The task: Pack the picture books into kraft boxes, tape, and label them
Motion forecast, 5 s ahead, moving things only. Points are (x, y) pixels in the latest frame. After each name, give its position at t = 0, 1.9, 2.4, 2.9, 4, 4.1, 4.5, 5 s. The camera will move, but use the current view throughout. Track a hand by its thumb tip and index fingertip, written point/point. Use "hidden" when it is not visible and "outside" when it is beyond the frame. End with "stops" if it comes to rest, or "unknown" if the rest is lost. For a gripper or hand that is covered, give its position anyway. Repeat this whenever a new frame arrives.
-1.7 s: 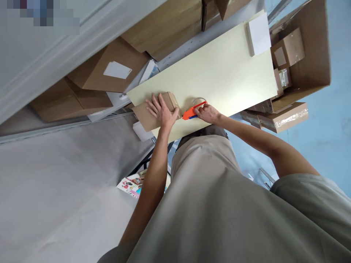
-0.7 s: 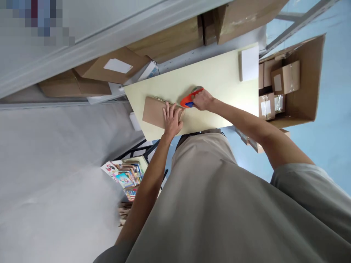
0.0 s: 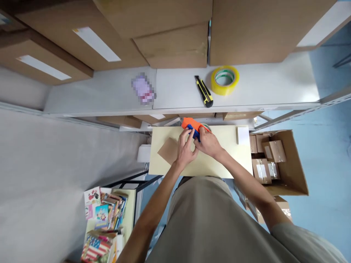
small kraft box: (171, 151) (200, 150) (200, 149) (205, 147) stops
orange and blue tape dispenser: (194, 129) (184, 89) stops
left hand: (196, 144)/(194, 128) (193, 150)/(190, 154) (196, 155)/(192, 151) unknown
right hand: (196, 138)/(196, 130) (212, 148)/(210, 148) unknown

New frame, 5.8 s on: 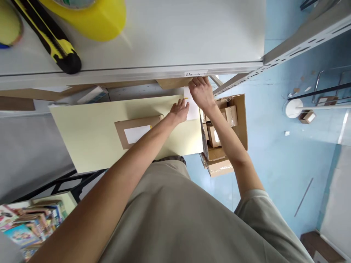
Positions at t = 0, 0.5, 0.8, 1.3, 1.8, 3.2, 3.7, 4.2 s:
white adhesive label: (191, 103) (191, 102) (191, 99) (208, 96) (148, 142) (36, 203) (48, 189) (79, 184)
left hand: (186, 116)/(188, 102) (190, 118)/(189, 102) (195, 122)/(190, 104) (192, 118)/(189, 102) (135, 163)/(141, 161) (37, 206)/(49, 205) unknown
right hand: (192, 83)/(190, 87) (191, 84)/(188, 88) (196, 82)/(193, 84) (215, 100)/(213, 101) (161, 132)/(169, 132) (37, 205)/(38, 208) (34, 204)/(61, 197) (72, 196)/(90, 190)

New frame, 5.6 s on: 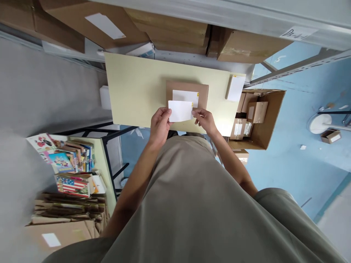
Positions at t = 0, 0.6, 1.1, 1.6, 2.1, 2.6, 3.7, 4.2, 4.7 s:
small kraft box: (187, 96) (187, 96) (187, 96) (187, 96) (187, 96) (187, 97) (192, 97) (193, 98) (195, 103)
white adhesive label: (180, 111) (183, 109) (183, 98) (184, 98) (186, 99) (185, 98) (187, 99) stops
left hand: (171, 107)/(170, 113) (173, 106)/(170, 108) (174, 94)/(172, 97) (172, 95)/(172, 97) (174, 95)/(173, 98) (173, 95)/(174, 98) (172, 97)/(174, 98) (175, 106)/(175, 102) (166, 120)/(170, 109)
right hand: (190, 110)/(193, 116) (196, 109)/(197, 115) (198, 99)/(196, 102) (198, 98)/(196, 102) (198, 100)/(200, 102) (178, 110)/(186, 97) (170, 110)/(176, 93) (185, 113)/(199, 100) (196, 119)/(206, 112)

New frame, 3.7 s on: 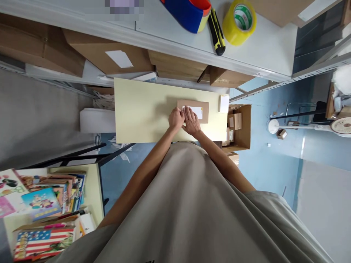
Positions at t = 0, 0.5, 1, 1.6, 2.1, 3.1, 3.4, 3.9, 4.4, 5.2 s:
small kraft box: (193, 112) (193, 112) (194, 116) (184, 131) (206, 131) (230, 117) (230, 117) (230, 117) hidden hidden
left hand: (181, 111)/(182, 112) (184, 119)/(183, 115) (177, 131)/(179, 122) (181, 128)/(179, 129) (219, 128)/(214, 126) (225, 131)/(222, 130) (216, 137)/(211, 136) (170, 165)/(167, 157) (100, 231)/(107, 216) (54, 211)/(56, 209)
right hand: (179, 122)/(183, 109) (192, 124)/(201, 113) (204, 126)/(207, 121) (208, 133)/(204, 133) (236, 138)/(231, 135) (232, 134)/(229, 137) (230, 132)/(228, 135) (193, 146)/(190, 143) (102, 198)/(112, 184) (40, 201)/(48, 193)

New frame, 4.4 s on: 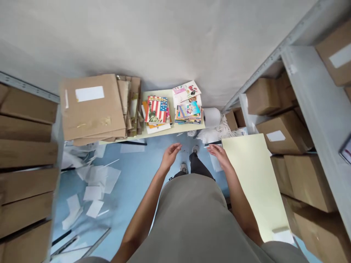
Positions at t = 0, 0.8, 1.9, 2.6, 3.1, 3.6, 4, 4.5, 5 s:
white and pink fruit picture book: (186, 93) (186, 93) (185, 91) (185, 92) (173, 88) (113, 90) (118, 96) stops
left hand: (181, 146)/(181, 145) (184, 114)/(180, 113) (181, 93)/(177, 94) unknown
right hand: (210, 145)/(209, 146) (195, 111)/(195, 111) (197, 92)/(196, 94) (196, 86)/(198, 87) (173, 99)/(175, 94) (111, 87)/(120, 89) (112, 94)/(122, 96) stops

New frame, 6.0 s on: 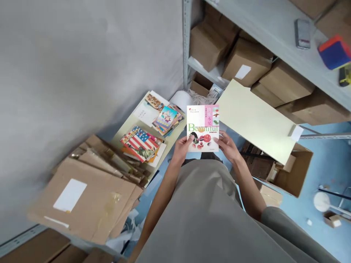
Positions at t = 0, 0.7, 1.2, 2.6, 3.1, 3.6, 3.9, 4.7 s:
white and pink fruit picture book: (203, 129) (258, 101) (270, 93) (271, 85) (285, 81) (286, 82) (278, 78) (277, 90)
left hand: (194, 136)/(196, 138) (261, 103)/(250, 108) (275, 99)/(263, 104) (275, 92)/(262, 96) (278, 91)/(263, 84) (283, 88)/(265, 94) (282, 87)/(265, 93) (277, 93)/(260, 96)
right hand: (214, 138)/(213, 133) (269, 108)/(260, 106) (271, 101)/(268, 94) (289, 89)/(279, 81) (301, 82)/(278, 83) (309, 83)/(283, 81) (311, 79)/(297, 71) (289, 88)/(272, 90)

